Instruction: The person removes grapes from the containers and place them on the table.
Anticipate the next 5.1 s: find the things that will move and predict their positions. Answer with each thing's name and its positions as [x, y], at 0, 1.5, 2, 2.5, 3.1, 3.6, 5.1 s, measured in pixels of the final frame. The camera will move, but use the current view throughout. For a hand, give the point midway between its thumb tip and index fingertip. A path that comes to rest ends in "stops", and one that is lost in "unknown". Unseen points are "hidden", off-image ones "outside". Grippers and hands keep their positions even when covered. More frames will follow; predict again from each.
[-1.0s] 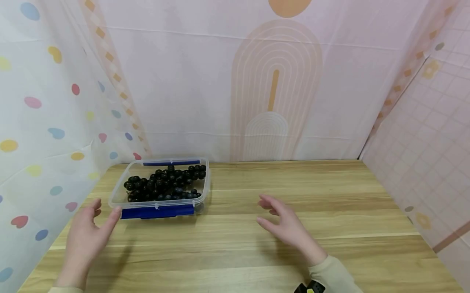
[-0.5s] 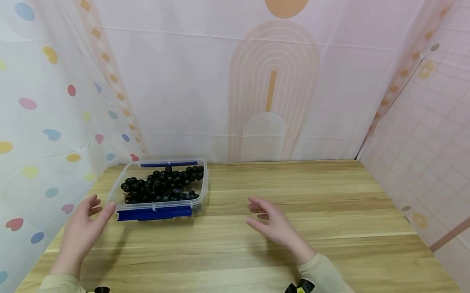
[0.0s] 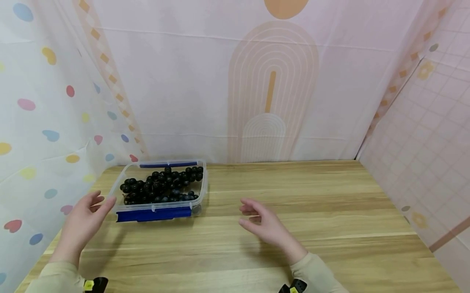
left hand: [97, 193] [101, 186] [104, 185] stops
right hand: [229, 210] [217, 205] [215, 203] [210, 202] [207, 200] [204, 197] [196, 187]

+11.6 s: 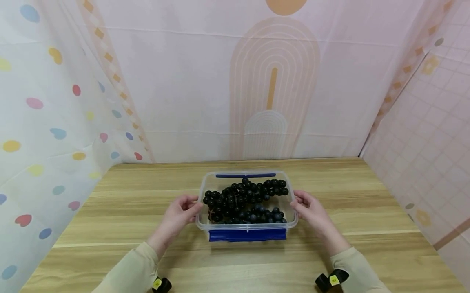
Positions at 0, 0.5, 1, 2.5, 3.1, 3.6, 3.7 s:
right hand: [280, 197] [280, 196] [280, 196] [280, 193] [271, 197] [261, 201] [259, 202]

